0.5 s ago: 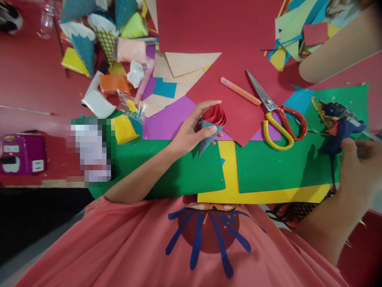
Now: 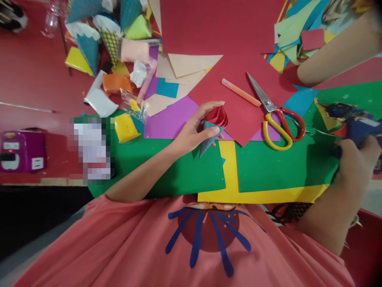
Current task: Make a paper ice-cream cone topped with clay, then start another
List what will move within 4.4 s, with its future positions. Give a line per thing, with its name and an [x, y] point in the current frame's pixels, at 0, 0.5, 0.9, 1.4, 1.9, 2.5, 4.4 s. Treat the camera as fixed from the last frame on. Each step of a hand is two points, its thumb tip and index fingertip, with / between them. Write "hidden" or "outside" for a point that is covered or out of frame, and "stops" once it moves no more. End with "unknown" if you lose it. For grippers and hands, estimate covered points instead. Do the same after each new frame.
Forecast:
blue patterned paper cone with red folded top: [213, 128] [212, 124] [206, 114] [207, 113] [207, 114] [207, 114] [217, 130]
blue hot glue gun: [357, 128] [359, 118] [280, 94] [270, 108] [269, 109] [272, 108] hidden
left hand: [221, 130]/[224, 104] [219, 127]/[216, 109] [215, 115]/[209, 104] [215, 119]/[209, 105] [216, 122]/[210, 104] [216, 122]/[210, 104] [223, 140]/[214, 119]
right hand: [331, 142]/[344, 138] [319, 127]/[327, 122] [256, 115]/[263, 114] [243, 121]/[252, 126] [241, 121]/[249, 118] [243, 119]/[250, 120] [304, 123]/[301, 126]

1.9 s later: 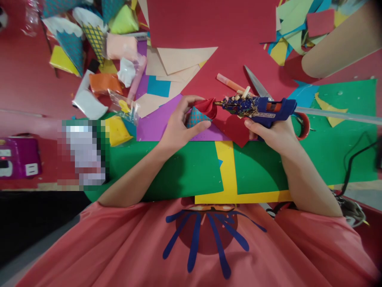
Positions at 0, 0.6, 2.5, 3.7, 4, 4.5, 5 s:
blue patterned paper cone with red folded top: [201, 114] [201, 114] [212, 132] [217, 145] [216, 146] [215, 150] [215, 151]
blue hot glue gun: [266, 111] [270, 110] hidden [349, 127] stops
left hand: [211, 123]/[204, 103] [210, 123]/[204, 103] [217, 143]/[208, 120] [211, 129]/[210, 136] [213, 131]/[210, 134] [213, 134]/[212, 135] [214, 134]/[212, 134]
right hand: [238, 122]/[247, 117] [240, 119]/[248, 120] [308, 121]/[305, 125] [222, 126]/[226, 130] [220, 129]/[223, 134] [218, 134]/[224, 139] [217, 134]/[223, 140]

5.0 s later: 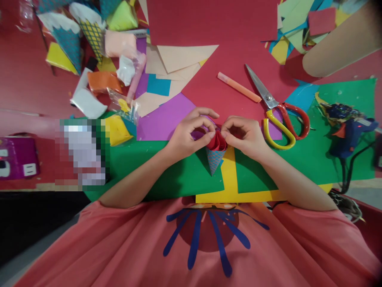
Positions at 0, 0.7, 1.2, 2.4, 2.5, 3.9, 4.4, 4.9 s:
blue patterned paper cone with red folded top: [216, 150] [216, 150] [215, 141] [211, 121] [212, 122] [213, 118] [221, 123] [219, 122]
left hand: [215, 133]/[213, 134] [214, 133]/[213, 135] [212, 123]/[210, 125] [220, 131]/[219, 116] [221, 131]/[221, 119] [214, 118]/[218, 122] [214, 116]/[226, 128] [218, 125]/[209, 115]
right hand: [218, 133]/[224, 139] [218, 132]/[222, 138] [223, 122]/[223, 123] [227, 126]/[220, 120] [227, 126]/[221, 126] [237, 115]/[234, 111] [222, 130]/[217, 121] [214, 131]/[217, 114]

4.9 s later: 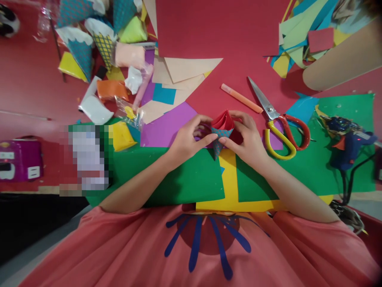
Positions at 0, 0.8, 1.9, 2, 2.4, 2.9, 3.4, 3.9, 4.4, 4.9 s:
blue patterned paper cone with red folded top: [221, 132] [219, 133] [233, 98] stops
small clear plastic bag: [130, 113] [130, 113] [190, 109] [208, 119] [217, 132] [215, 131] [215, 133] [214, 134] [215, 128] [217, 130]
small lump of yellow clay: [130, 112] [130, 112] [184, 112] [204, 120] [216, 131] [213, 133] [212, 135] [211, 136] [215, 132] [221, 133]
left hand: [220, 135]/[212, 124] [213, 130]/[208, 119] [182, 111]/[174, 107] [204, 120]/[197, 112] [214, 126]/[203, 131] [217, 128]/[212, 133] [216, 125]/[208, 136] [217, 128]/[202, 129] [215, 137]/[212, 127] [216, 137]/[215, 128]
right hand: [216, 140]/[219, 123] [243, 122]/[234, 116] [228, 128]/[222, 116] [236, 123]/[230, 114] [227, 128]/[236, 123] [227, 131]/[227, 129] [226, 132]/[227, 137] [233, 136]/[222, 138] [223, 135]/[220, 131] [220, 139]/[218, 125]

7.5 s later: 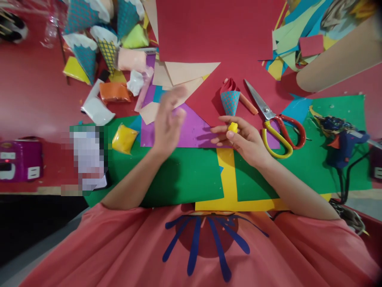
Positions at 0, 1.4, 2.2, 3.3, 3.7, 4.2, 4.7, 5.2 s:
small lump of yellow clay: [233, 128] [221, 140] hidden [209, 128] [216, 135] [219, 141] [217, 134] hidden
left hand: [196, 120]/[202, 102] [221, 134]/[222, 142] [224, 143]/[220, 135] [213, 119]/[211, 130] [222, 134]/[221, 128] [223, 137]/[227, 139] [222, 133]/[228, 124] [202, 112]/[232, 120]
right hand: [224, 132]/[215, 120] [219, 143]/[214, 132] [220, 142]/[215, 141] [232, 129]/[229, 132] [220, 143]/[218, 129] [220, 143]/[228, 138] [213, 162]/[211, 124] [204, 179]/[194, 141]

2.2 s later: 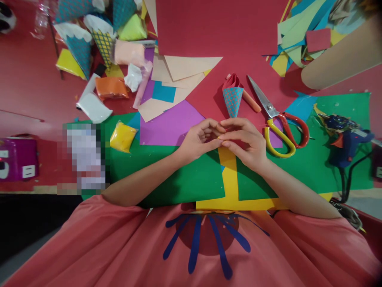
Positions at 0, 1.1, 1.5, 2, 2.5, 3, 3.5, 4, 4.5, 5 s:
small lump of yellow clay: hidden [211, 126] [219, 134] [221, 139] [219, 133] hidden hidden hidden hidden hidden
left hand: [227, 142]/[222, 133] [216, 117]/[213, 128] [225, 132]/[223, 126] [226, 135]/[229, 138] [225, 132]/[230, 122] [204, 109]/[235, 118] [178, 98]/[211, 97] [184, 103]/[215, 101] [196, 108]/[227, 111] [207, 115]/[228, 113]
right hand: [222, 141]/[218, 140] [235, 127]/[232, 131] [222, 141]/[221, 127] [222, 142]/[230, 136] [215, 161]/[213, 122] [206, 179]/[195, 140] [213, 176]/[200, 144] [208, 173]/[194, 150] [204, 175]/[187, 156] [202, 172]/[187, 151]

